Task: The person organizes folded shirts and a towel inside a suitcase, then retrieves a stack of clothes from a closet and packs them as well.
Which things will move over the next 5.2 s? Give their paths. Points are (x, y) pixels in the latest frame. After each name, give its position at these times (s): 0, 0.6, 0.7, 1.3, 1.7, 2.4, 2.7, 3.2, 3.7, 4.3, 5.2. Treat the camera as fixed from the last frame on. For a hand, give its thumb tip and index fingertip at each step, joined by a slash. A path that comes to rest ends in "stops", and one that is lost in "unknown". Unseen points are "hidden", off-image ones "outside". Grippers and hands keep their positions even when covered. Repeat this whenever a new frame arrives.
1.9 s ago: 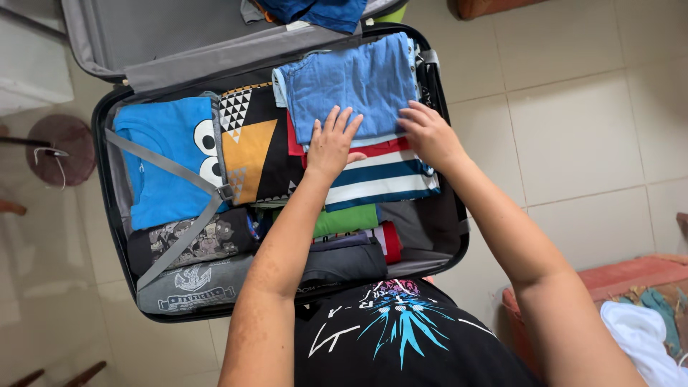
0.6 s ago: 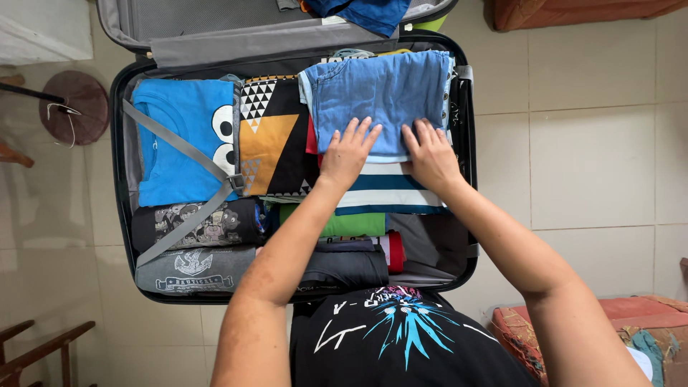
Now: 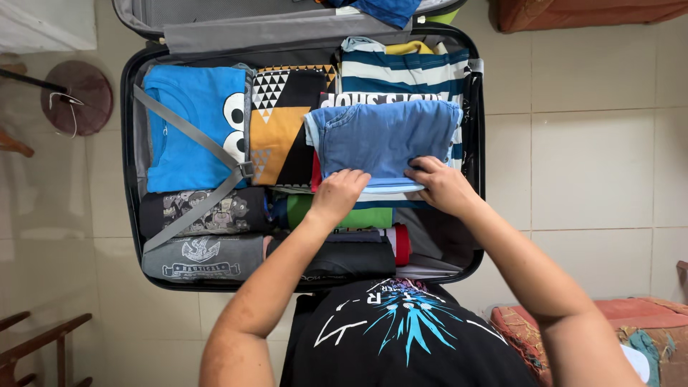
folded blue shorts: (385, 140) (379, 115) (380, 116) (380, 103) (382, 91) (360, 115) (350, 126) (240, 136) (256, 184) hidden hidden
red printed T-shirt: (318, 172) (391, 158) (389, 157) (382, 139) (382, 119) (376, 108) (353, 155) (296, 182) (316, 210) (337, 230) (338, 220)
left hand: (360, 183)/(368, 175) (390, 169)/(384, 133) (390, 172)/(375, 134) (381, 161)/(373, 125) (361, 141)/(361, 112) (374, 140)/(383, 112) (362, 167)/(367, 148) (317, 214)/(319, 168) (280, 219)/(269, 198) (311, 213)/(302, 212) (324, 245)/(332, 197)
right hand: (414, 191)/(407, 172) (422, 144)/(419, 144) (422, 143)/(417, 142) (391, 153)/(392, 123) (392, 145)/(382, 104) (383, 135)/(394, 103) (366, 182)/(371, 153) (296, 229)/(308, 146) (335, 232)/(308, 180) (337, 242)/(330, 222) (363, 239)/(349, 201)

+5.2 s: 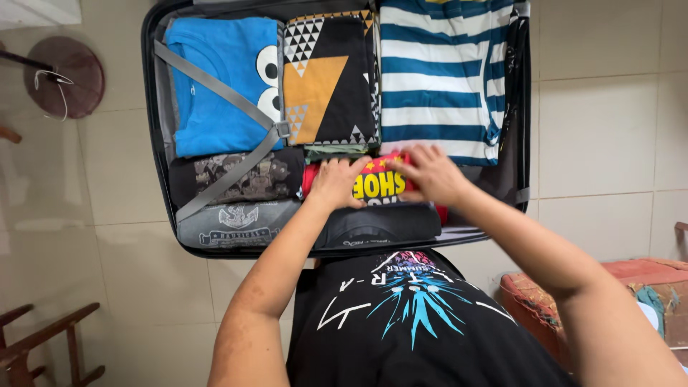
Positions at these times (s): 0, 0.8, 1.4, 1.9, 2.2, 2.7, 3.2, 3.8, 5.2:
red printed T-shirt: (376, 181) (373, 178) (373, 178) (373, 178) (373, 178) (370, 179) (371, 180) (369, 178) (389, 196)
left hand: (362, 208)/(368, 158) (397, 150)/(405, 115) (406, 147)/(404, 91) (418, 77)/(405, 38) (418, 71)/(402, 34) (417, 203)/(419, 149) (417, 203)/(420, 154) (398, 193)/(389, 154) (528, 370)/(566, 368)
right hand: (405, 198)/(392, 158) (460, 162)/(453, 117) (449, 154)/(461, 100) (440, 65)/(462, 23) (439, 65)/(461, 17) (429, 146)/(402, 131) (447, 154)/(413, 125) (409, 154)/(389, 154) outside

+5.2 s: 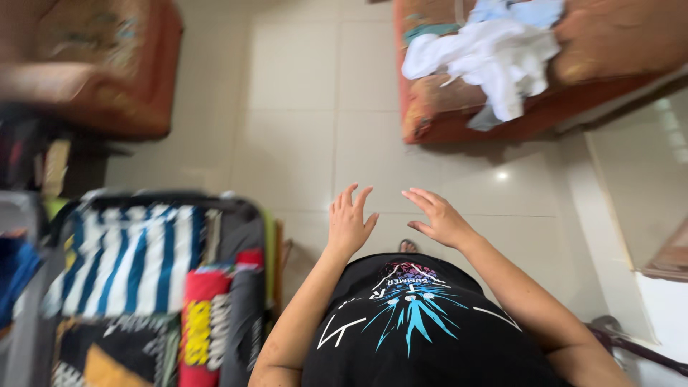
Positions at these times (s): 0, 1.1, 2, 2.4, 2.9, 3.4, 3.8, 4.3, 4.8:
pale blue pants: (521, 11) (521, 11) (511, 15) outside outside outside (494, 107) (471, 247) (438, 236)
left hand: (376, 215)/(369, 187) (480, 61)/(483, 38) (506, 36)/(499, 13) (526, 26)/(507, 10) outside outside (523, 73)/(491, 82) (503, 263)/(472, 279) (450, 278)/(403, 321)
right hand: (409, 227)/(405, 193) (572, 28)/outside (533, 21)/(541, 28) outside outside outside (556, 59)/(516, 45) (444, 214)/(445, 220) (385, 227)/(400, 246)

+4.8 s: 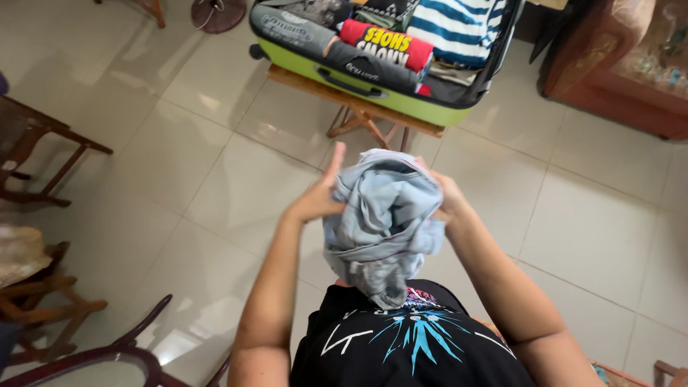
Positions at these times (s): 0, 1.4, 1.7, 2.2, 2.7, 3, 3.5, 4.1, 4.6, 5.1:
pale blue pants: (384, 220) (361, 156) (354, 154) (371, 156) (389, 151) (416, 162) (413, 159) (420, 173) (432, 161) (421, 137)
left hand: (347, 208)/(336, 150) (304, 138)/(314, 139) (317, 132)/(313, 116) (364, 136)/(348, 140) (360, 126)/(350, 93) (394, 156)/(387, 153) (385, 115)/(400, 108) (364, 117)/(362, 122) (414, 135)/(418, 138) (375, 127)/(391, 125)
right hand: (418, 160)/(397, 166) (419, 121)/(407, 121) (398, 113)/(385, 111) (427, 103)/(407, 99) (425, 122)/(411, 123) (453, 111)/(427, 114) (454, 130)/(467, 109) (448, 138)/(437, 147) (427, 162)/(423, 167) (483, 100)/(467, 101)

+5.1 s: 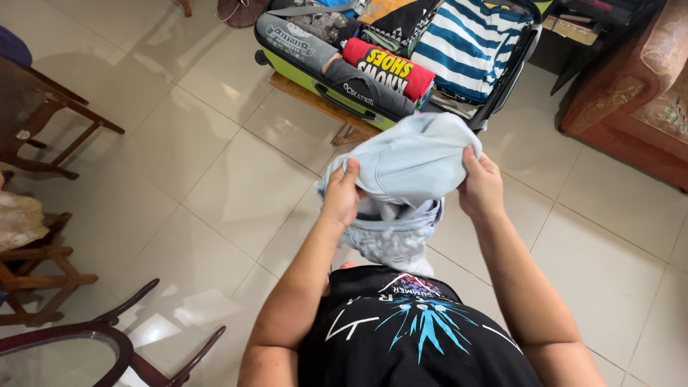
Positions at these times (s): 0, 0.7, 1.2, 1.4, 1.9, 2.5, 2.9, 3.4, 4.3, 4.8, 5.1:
pale blue pants: (398, 177) (323, 160) outside outside outside outside outside outside outside outside outside
left hand: (351, 162)/(370, 160) (295, 129)/(310, 129) (307, 3)/outside outside (425, 33)/(420, 37) (375, 16)/outside (393, 4)/(405, 1) outside outside outside outside
right hand: (465, 150)/(451, 147) (358, 199)/(346, 145) (351, 33)/(359, 17) (421, 30)/(431, 20) (419, 50)/(417, 52) (433, 8)/(418, 7) (442, 28)/(433, 28) outside outside outside outside

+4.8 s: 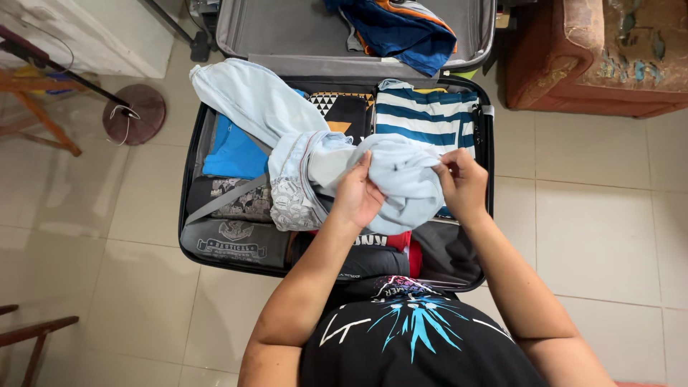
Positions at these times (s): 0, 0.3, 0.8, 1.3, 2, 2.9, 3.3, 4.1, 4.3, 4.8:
pale blue pants: (328, 159) (324, 161) (331, 166) (334, 167) (335, 169) (328, 163) (318, 178) (331, 167) (313, 164) (286, 164)
left hand: (364, 153)/(382, 148) (369, 147)/(380, 144) (418, 168)/(416, 175) (395, 173)/(381, 156) (384, 167)/(389, 158) (380, 186)/(375, 162) (321, 171)/(307, 168) (239, 124)/(240, 123) (286, 144)/(289, 129) (340, 201)/(345, 201)
right hand: (433, 161)/(443, 162) (431, 166)/(437, 161) (419, 199)/(425, 194) (464, 181)/(450, 183) (432, 177)/(435, 171) (411, 205)/(417, 181) (433, 180)/(433, 177) (600, 212)/(591, 199) (429, 206)/(436, 201) (351, 225)/(360, 212)

